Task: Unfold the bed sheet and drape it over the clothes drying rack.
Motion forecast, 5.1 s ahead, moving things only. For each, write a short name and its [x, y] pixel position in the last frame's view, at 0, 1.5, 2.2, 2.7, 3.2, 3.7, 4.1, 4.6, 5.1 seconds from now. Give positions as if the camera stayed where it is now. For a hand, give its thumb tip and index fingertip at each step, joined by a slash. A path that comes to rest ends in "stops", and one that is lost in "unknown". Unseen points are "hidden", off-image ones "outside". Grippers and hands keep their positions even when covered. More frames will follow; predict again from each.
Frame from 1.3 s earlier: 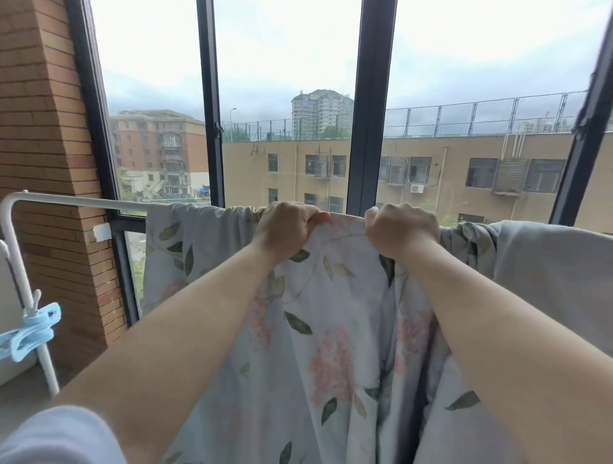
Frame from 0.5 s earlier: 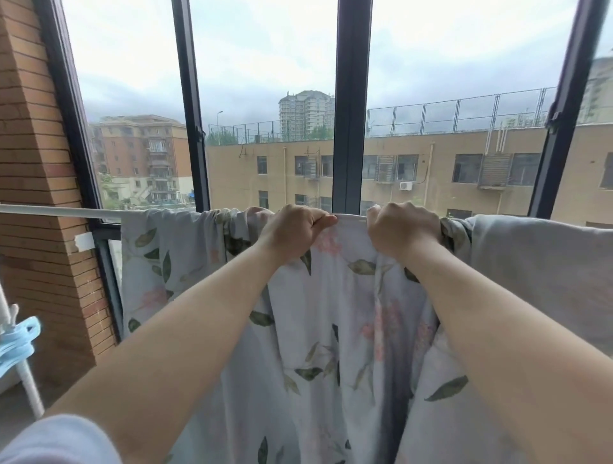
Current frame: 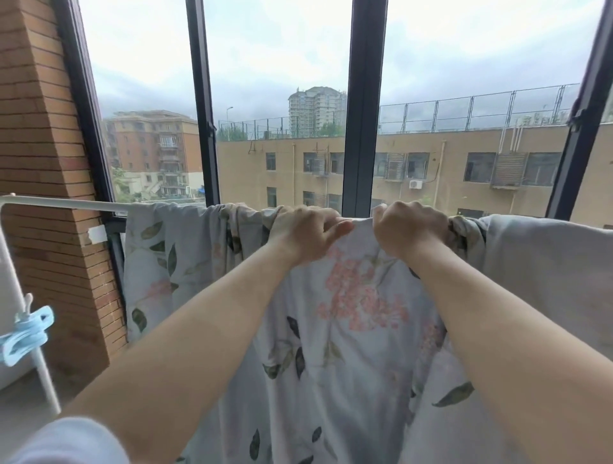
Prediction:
light blue floral bed sheet: [340, 335] [346, 329] [368, 334] [360, 332] [359, 334] [361, 332] [355, 329] [364, 333] [361, 330]
left hand: [349, 217]/[334, 227] [276, 188]/[265, 198] [386, 218]/[380, 225] [322, 201]/[327, 184] [394, 206]/[376, 224] [432, 230]/[405, 232] [327, 192]/[327, 197] [429, 214]/[402, 237] [411, 210]/[404, 208]
right hand: [387, 203]/[394, 223] [420, 205]/[424, 225] [452, 210]/[460, 230] [461, 206]/[468, 224] [467, 205]/[476, 225] [474, 210]/[480, 224] [474, 205]/[484, 231] [472, 208]/[481, 232] [446, 208]/[453, 230]

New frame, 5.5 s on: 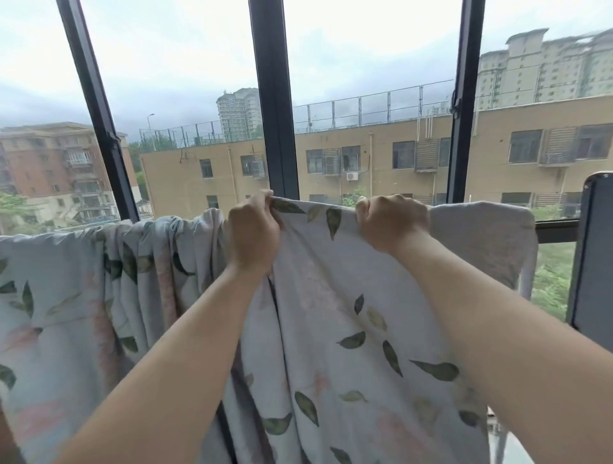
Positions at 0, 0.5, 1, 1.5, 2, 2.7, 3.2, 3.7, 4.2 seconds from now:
light blue floral bed sheet: [278, 335] [278, 336] [258, 334] [208, 336] [151, 340] [68, 340] [22, 336] [0, 342] outside
left hand: [262, 203]/[270, 200] [285, 206]/[284, 210] [184, 220]/[179, 240] [90, 221]/[91, 251] [55, 236]/[65, 249] outside outside outside outside
right hand: [366, 195]/[373, 217] [384, 198]/[395, 218] [303, 204]/[312, 228] [203, 218]/[223, 235] [105, 233]/[130, 241] [46, 231]/[71, 233] outside/[26, 254] [10, 230]/[45, 251] [18, 329]/[58, 295]

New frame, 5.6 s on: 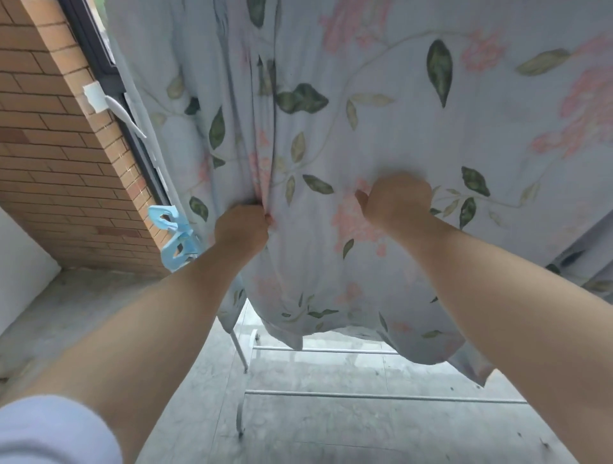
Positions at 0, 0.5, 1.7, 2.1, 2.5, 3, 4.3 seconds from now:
light blue floral bed sheet: [374, 163] [384, 175] outside [608, 188] [549, 216] [560, 215] [509, 275]
left hand: [268, 214]/[260, 217] [260, 261]/[261, 261] [608, 209]/[603, 219] [523, 226]/[514, 226] [476, 263]/[463, 262] [517, 319]/[495, 312] [504, 359]/[496, 357]
right hand: [359, 187]/[382, 191] [417, 225]/[438, 241] outside outside outside outside outside/[602, 304]

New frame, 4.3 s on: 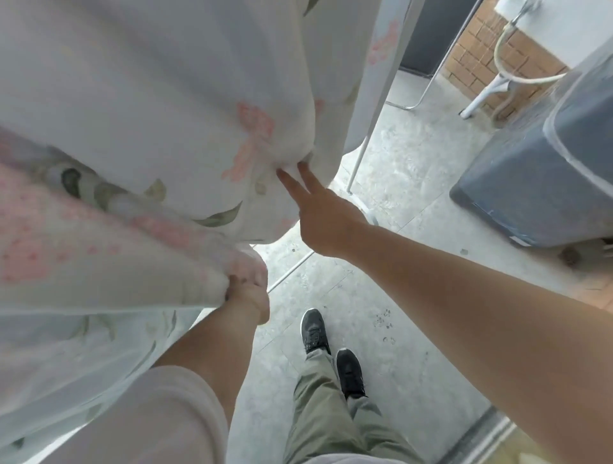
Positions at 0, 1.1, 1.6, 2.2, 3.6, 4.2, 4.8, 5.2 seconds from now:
light blue floral bed sheet: [172, 182] [133, 5] outside outside outside outside outside [125, 97]
left hand: [256, 274]/[257, 266] [369, 150]/[324, 190] outside/[353, 13] outside [377, 90]/[344, 108] [433, 25]/[417, 77] outside/[376, 48] [406, 6]/[410, 37]
right hand: [314, 216]/[280, 165] [448, 84]/[424, 77] outside outside outside outside outside outside

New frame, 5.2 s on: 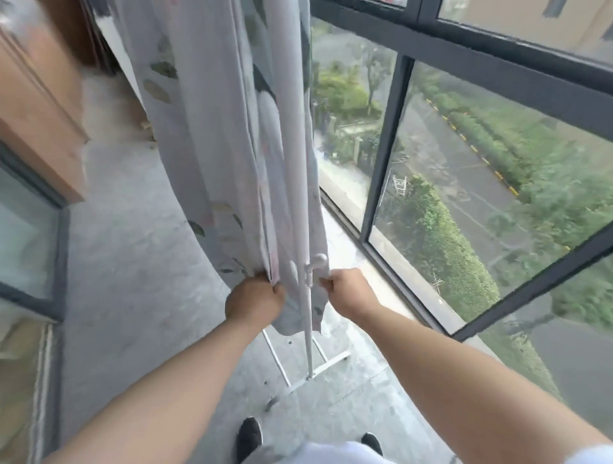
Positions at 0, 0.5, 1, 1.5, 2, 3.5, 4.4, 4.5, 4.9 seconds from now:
light blue floral bed sheet: [235, 158] [229, 163] [216, 155] [166, 162] [166, 162] [133, 155] [148, 189] [148, 189] [187, 224]
left hand: [275, 280]/[266, 291] [265, 310]/[254, 332] [277, 310]/[268, 330] [388, 281]/[381, 290] [332, 220]/[340, 223] [240, 174]/[233, 183] unknown
right hand: [321, 279]/[331, 295] [321, 295]/[335, 310] [314, 280]/[310, 274] [385, 207]/[374, 207] [369, 166]/[366, 178] [240, 126]/[242, 129] [227, 162]/[230, 168] [230, 175]/[232, 179] [194, 201]/[192, 210]

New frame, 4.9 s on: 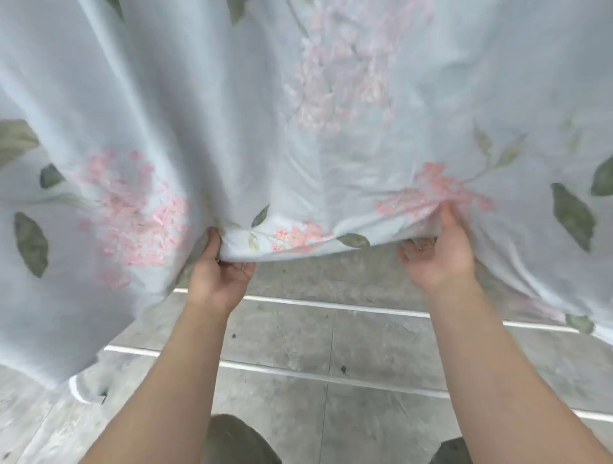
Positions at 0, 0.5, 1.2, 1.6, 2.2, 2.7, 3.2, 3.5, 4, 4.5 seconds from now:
light blue floral bed sheet: [306, 134] [301, 121] [320, 134] [317, 135] [311, 130] [290, 130] [309, 127] [294, 139] [232, 148] [223, 152]
left hand: [222, 226]/[234, 225] [237, 209]/[251, 196] [252, 212]/[264, 202] [262, 228]/[270, 227] [258, 243]/[269, 240] [257, 251]/[267, 250] [284, 254]/[293, 247] [287, 248]/[297, 244] [270, 236]/[277, 232] [212, 227]/[225, 208]
right hand: [434, 199]/[419, 205] [435, 211]/[415, 205] [457, 231]/[446, 234] [465, 243]/[446, 237] [435, 251]/[436, 238] [391, 266]/[387, 244] [344, 268]/[344, 238] [343, 258]/[345, 234] [319, 259]/[314, 226] [317, 243]/[319, 234]

